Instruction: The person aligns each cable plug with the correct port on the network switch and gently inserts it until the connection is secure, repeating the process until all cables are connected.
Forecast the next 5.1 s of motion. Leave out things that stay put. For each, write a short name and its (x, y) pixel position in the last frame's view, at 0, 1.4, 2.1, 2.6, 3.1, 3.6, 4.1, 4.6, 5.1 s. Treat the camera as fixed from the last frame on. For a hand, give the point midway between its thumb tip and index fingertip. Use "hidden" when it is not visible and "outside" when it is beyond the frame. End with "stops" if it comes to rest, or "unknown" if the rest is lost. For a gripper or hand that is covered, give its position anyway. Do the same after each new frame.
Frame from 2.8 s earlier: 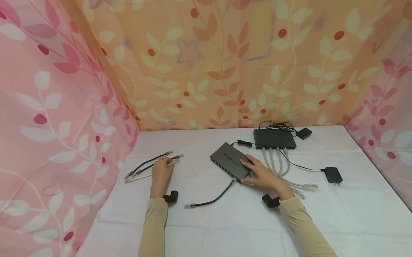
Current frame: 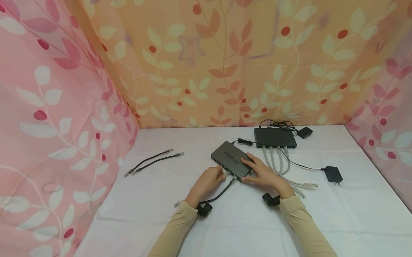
left hand: (224, 178) (227, 176) (227, 176) (225, 175) (201, 162) (178, 155) (175, 155) (176, 157) (179, 157)

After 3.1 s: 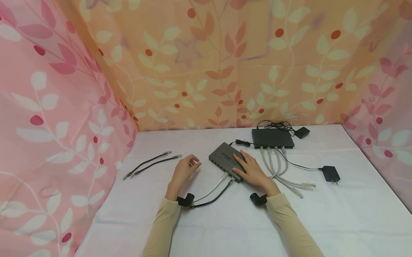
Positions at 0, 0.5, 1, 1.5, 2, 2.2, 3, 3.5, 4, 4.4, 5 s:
short black ethernet cable: (155, 163) (155, 163) (151, 165) (151, 165) (154, 167) (155, 176) (163, 186) (168, 192) (172, 197) (176, 202) (180, 198)
left hand: (199, 163) (176, 157) (173, 157) (174, 159) (177, 159) (178, 159) (192, 166) (201, 169) (209, 172) (214, 173) (214, 174)

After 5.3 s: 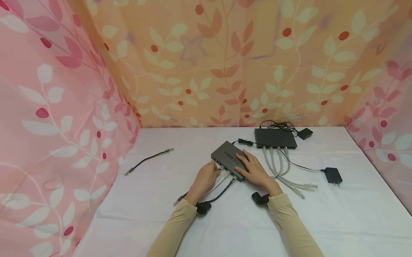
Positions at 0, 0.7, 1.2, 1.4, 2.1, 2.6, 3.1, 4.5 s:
short black ethernet cable: (183, 195) (187, 194) (200, 188) (205, 185) stops
short black ethernet cable: (147, 158) (147, 158) (147, 158) (147, 158) (147, 158) (147, 158) (146, 160) (151, 169)
left hand: (218, 172) (221, 171) (216, 171) (209, 169) (185, 162) (173, 154) (166, 151) (174, 155)

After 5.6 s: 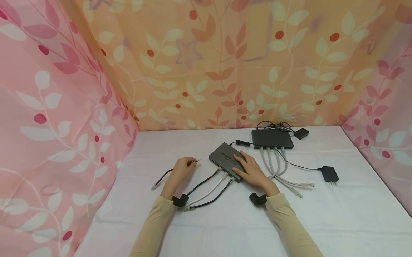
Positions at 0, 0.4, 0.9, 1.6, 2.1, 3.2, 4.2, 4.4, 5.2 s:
gray network switch: (229, 161) (229, 161) (229, 161) (229, 161) (229, 161) (228, 160) (225, 155) stops
short white ethernet cable: (207, 195) (207, 195) (207, 195) (207, 195) (207, 195) (208, 192) (202, 174) (201, 170) (176, 173)
short black ethernet cable: (198, 186) (198, 186) (198, 186) (198, 186) (198, 186) hidden (171, 180) (177, 171) (182, 163)
short black ethernet cable: (171, 170) (177, 173) (181, 177) (186, 178) (188, 177) (184, 178) (185, 158) (185, 154) (185, 151)
left hand: (195, 162) (202, 166) (208, 169) (212, 168) (213, 168) (213, 166) (208, 156) (207, 154) (212, 151)

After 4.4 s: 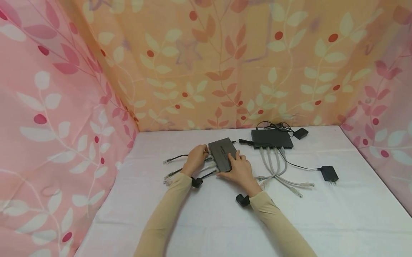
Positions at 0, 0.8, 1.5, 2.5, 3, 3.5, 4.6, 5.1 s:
gray network switch: (223, 154) (223, 155) (223, 153) (221, 142) stops
short white ethernet cable: (202, 170) (176, 174) (182, 171) (184, 150) stops
short black ethernet cable: (178, 171) (182, 163) (186, 159) (186, 142) stops
short black ethernet cable: (185, 155) (185, 152) (185, 150) (189, 134) stops
black power adapter with cord: (329, 173) (329, 173) (329, 173) (329, 173) (329, 173) (329, 173) (326, 170) (313, 156)
left hand: (207, 154) (212, 151) (221, 163) (214, 150) (213, 149) unknown
right hand: (222, 165) (226, 163) (227, 163) (220, 150) (229, 149) (286, 150) (327, 168) (313, 153)

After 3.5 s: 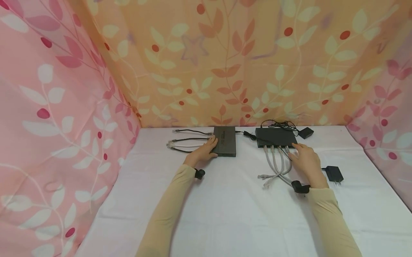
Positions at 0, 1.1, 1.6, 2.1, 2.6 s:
black power adapter with cord: (334, 173) (333, 171) (320, 156) (287, 143) (253, 144)
right hand: (291, 150) (333, 169) (320, 153) (284, 139) (251, 141)

